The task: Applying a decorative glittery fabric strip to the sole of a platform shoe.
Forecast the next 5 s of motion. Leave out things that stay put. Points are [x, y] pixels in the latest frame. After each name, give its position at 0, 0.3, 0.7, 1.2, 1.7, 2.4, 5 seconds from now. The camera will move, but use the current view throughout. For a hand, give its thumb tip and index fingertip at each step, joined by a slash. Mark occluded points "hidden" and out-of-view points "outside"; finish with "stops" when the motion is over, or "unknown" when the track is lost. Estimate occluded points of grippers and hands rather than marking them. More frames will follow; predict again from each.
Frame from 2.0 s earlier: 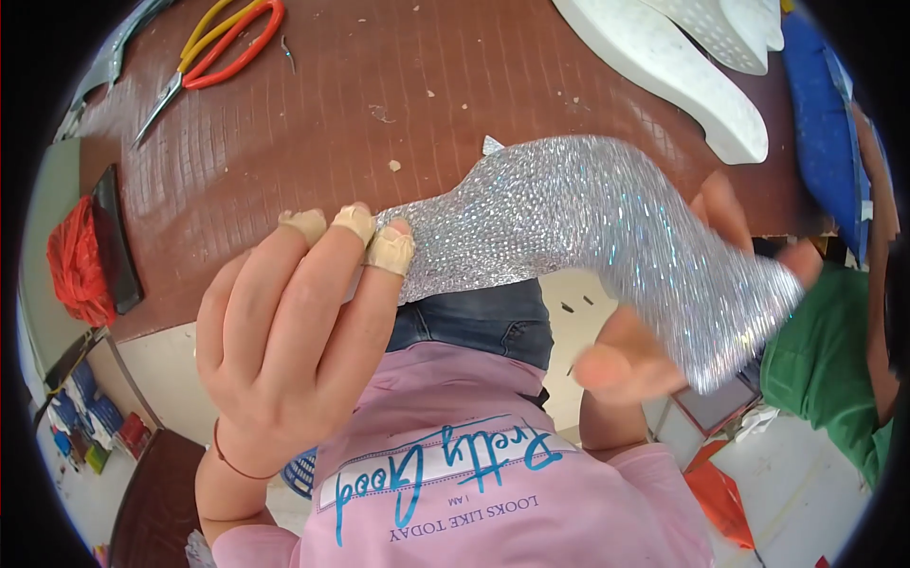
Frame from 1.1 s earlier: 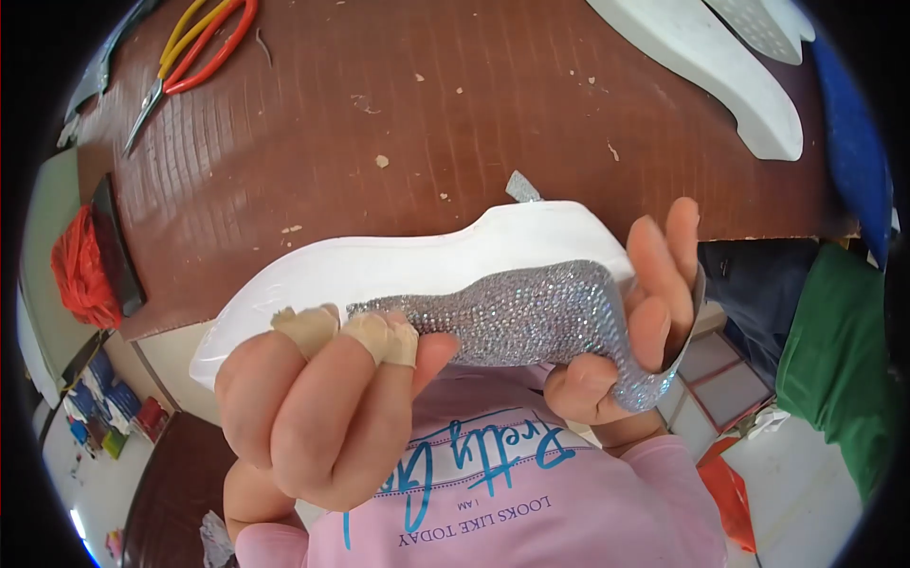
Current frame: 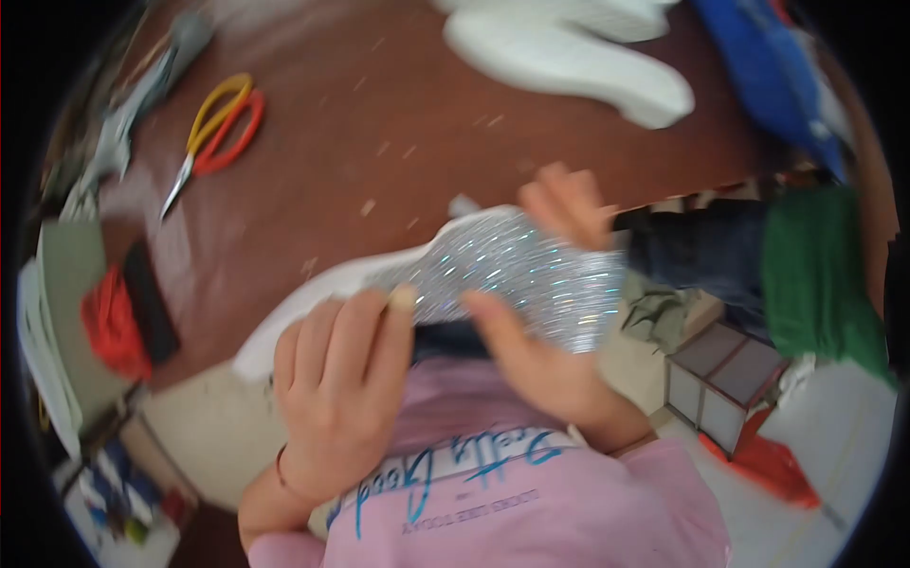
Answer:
silver glittery fabric strip: [519, 270] [446, 310] [451, 308] [445, 297] [439, 295] [441, 295] [452, 291]
white platform shoe sole: [363, 277] [350, 307] [374, 303] [362, 301] [352, 297] hidden [305, 343]
left hand: [387, 340]/[393, 311] [360, 352]/[368, 336] [348, 340]/[369, 334] [347, 338]/[367, 337] [374, 342]/[371, 320] [389, 336]/[360, 295] [418, 352]/[409, 312]
right hand: [475, 300]/[538, 189] [463, 327]/[468, 249] [492, 315]/[508, 242] [503, 299]/[509, 235] [509, 302]/[494, 250] [542, 315]/[538, 266] [499, 280]/[503, 254]

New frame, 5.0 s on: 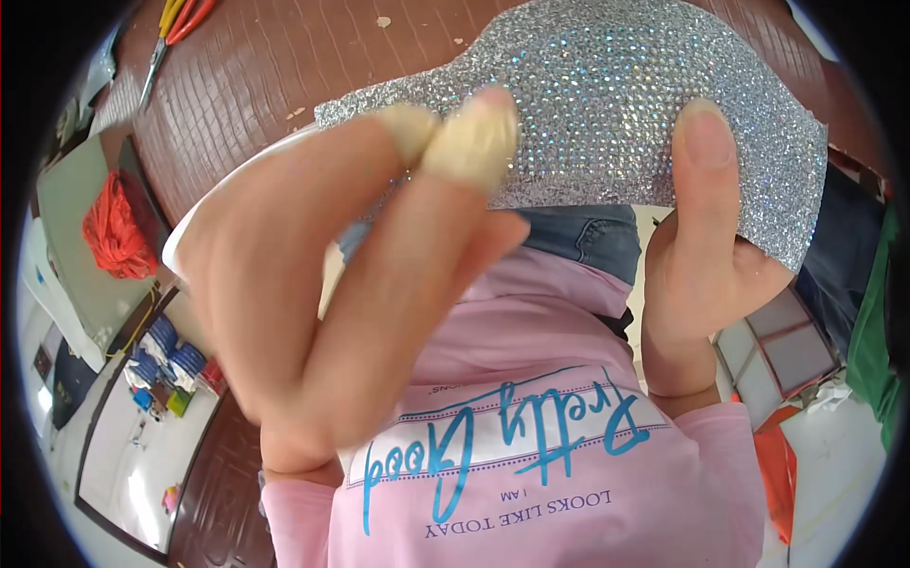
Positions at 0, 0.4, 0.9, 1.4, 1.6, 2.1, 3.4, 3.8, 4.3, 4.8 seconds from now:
silver glittery fabric strip: [604, 106] [606, 101] [598, 88] [621, 172] [610, 160] [601, 97] [639, 118] [648, 122] [638, 111] [662, 132]
white platform shoe sole: [235, 185] [179, 232] [359, 82] [558, 55] [507, 57] [157, 213] [166, 194] [169, 189] [179, 187] [193, 203]
left hand: [497, 211]/[497, 118] [500, 204]/[472, 91] [522, 212]/[483, 104] [427, 164]/[418, 161] [427, 183]/[414, 183] [427, 137]/[407, 106] [442, 154]/[418, 85] [462, 133]/[435, 41] [503, 178]/[480, 78] [518, 210]/[503, 86]
right hand: [695, 127]/[720, 84] [702, 169]/[711, 107] [716, 160]/[716, 78] [758, 289]/[856, 178] [762, 255]/[824, 146] [736, 176]/[746, 114] [748, 208]/[761, 156] [742, 199]/[761, 138] [732, 203]/[748, 140] [717, 222]/[736, 162]

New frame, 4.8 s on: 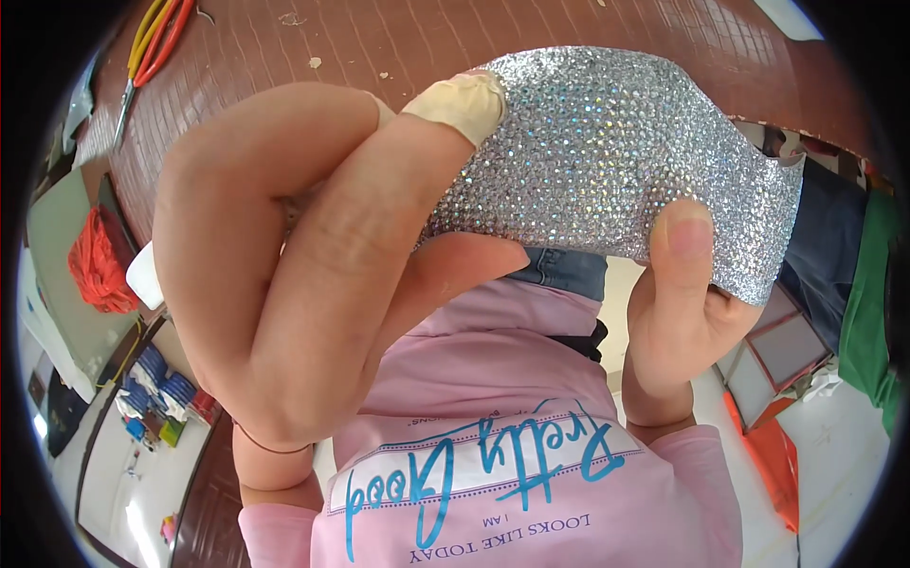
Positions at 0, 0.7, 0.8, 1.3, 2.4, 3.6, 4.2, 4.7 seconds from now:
silver glittery fabric strip: [590, 149] [582, 166] [578, 168] [573, 156] [572, 145] [574, 143] [561, 143] [571, 105]
white platform shoe sole: [144, 274] [406, 126] [471, 104] [142, 267] [131, 263] [150, 263] [388, 117] [163, 292]
left hand: [449, 248]/[407, 129] [482, 266]/[439, 135] [481, 263]/[438, 132] [432, 220]/[410, 187] [395, 209]/[332, 155] [475, 226]/[447, 59] [491, 260]/[400, 108] [470, 184]/[458, 44]
right hand: [666, 238]/[682, 169] [665, 222]/[695, 130] [660, 221]/[693, 132] [711, 212]/[728, 106] [740, 197]/[732, 151] [716, 173]/[681, 131] [704, 154]/[672, 119] [710, 130]/[680, 94]

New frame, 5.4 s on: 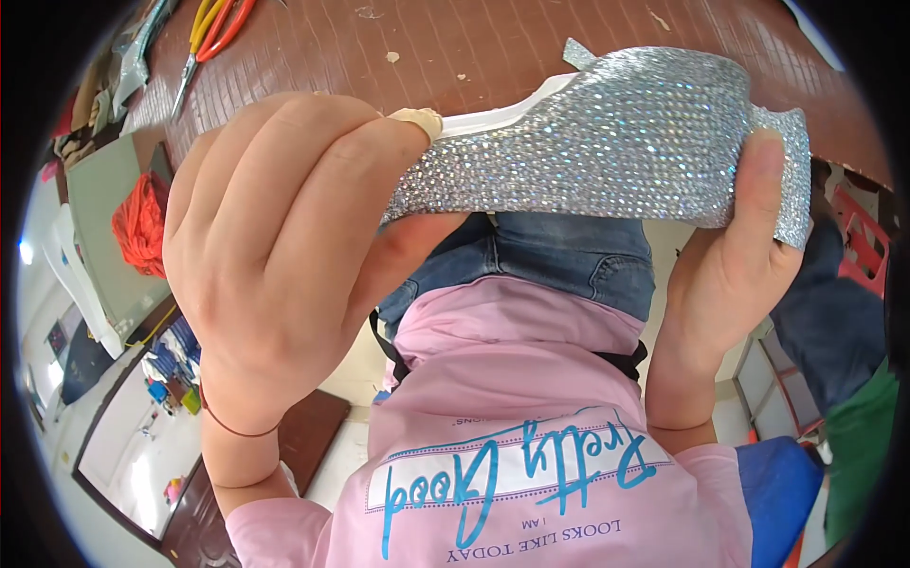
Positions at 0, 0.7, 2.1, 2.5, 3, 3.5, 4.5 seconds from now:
silver glittery fabric strip: [611, 149] [590, 164] [620, 193] [616, 199] [594, 177] [522, 233] [467, 189]
white platform shoe sole: [476, 124] [490, 124] [512, 146] [513, 144] [437, 158] [438, 193] [390, 166]
left hand: [413, 214]/[411, 135] [437, 224]/[414, 126] [478, 228]/[435, 102] [444, 242]/[433, 127] [424, 269]/[421, 295] [430, 295]/[413, 353] [361, 241]/[338, 267]
right hand: [768, 153]/[742, 122] [772, 159]/[742, 126] [781, 170]/[748, 131] [781, 191]/[746, 142] [699, 318]/[659, 348] [768, 88]/[716, 32] [453, 152]/[427, 123]

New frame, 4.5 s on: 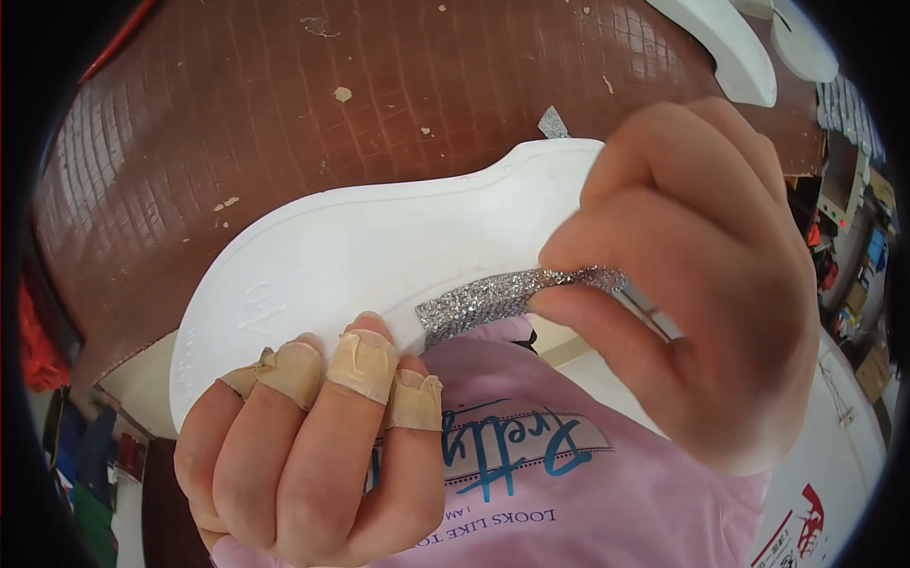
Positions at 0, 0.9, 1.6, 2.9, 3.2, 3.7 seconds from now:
silver glittery fabric strip: [526, 290] [513, 307] [561, 287] [517, 265] [610, 232] [598, 225]
white platform shoe sole: [419, 256] [455, 271] [435, 259] [419, 258] [402, 253] [444, 204]
left hand: [378, 340]/[391, 388] [404, 337]/[426, 406] [395, 317]/[383, 332] [352, 269]/[356, 203] [359, 278]/[373, 124] [387, 290]/[395, 206]
right hand: [492, 242]/[467, 208] [605, 296]/[595, 294] [577, 273]/[568, 269] [548, 303]/[478, 238] [538, 328]/[520, 206] [477, 297]/[531, 194]

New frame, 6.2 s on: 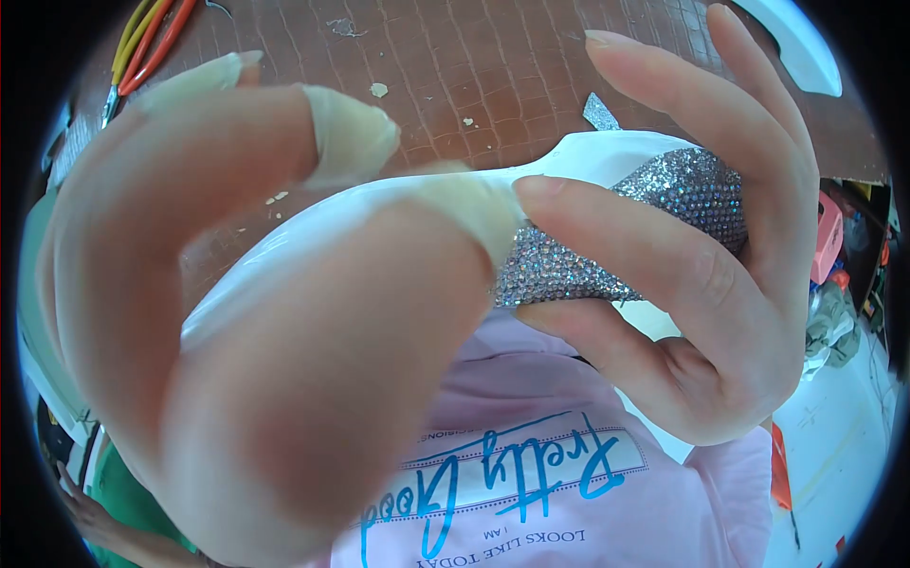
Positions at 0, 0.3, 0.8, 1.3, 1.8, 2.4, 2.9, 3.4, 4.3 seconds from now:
silver glittery fabric strip: [626, 234] [616, 253] [603, 201] [585, 156] [586, 217] [591, 209] [616, 213] [622, 225] [584, 239]
white platform shoe sole: [441, 182] [459, 199] [434, 176] [384, 155] [409, 202] [441, 190] [462, 187] [454, 195] [505, 173]
left hand: [511, 157]/[563, 106] [428, 282]/[479, 279] [404, 253]/[444, 258] [383, 218]/[404, 227] [396, 239]/[415, 264] [430, 291]/[467, 280] [447, 300]/[458, 240] [469, 314]/[471, 257] [385, 307]/[436, 173]
right hand: [589, 321]/[629, 234] [618, 287]/[662, 190] [611, 365]/[670, 290] [664, 331]/[727, 258] [623, 420]/[691, 372] [502, 326]/[558, 244] [566, 311]/[615, 232] [595, 332]/[631, 258] [612, 288]/[621, 231]

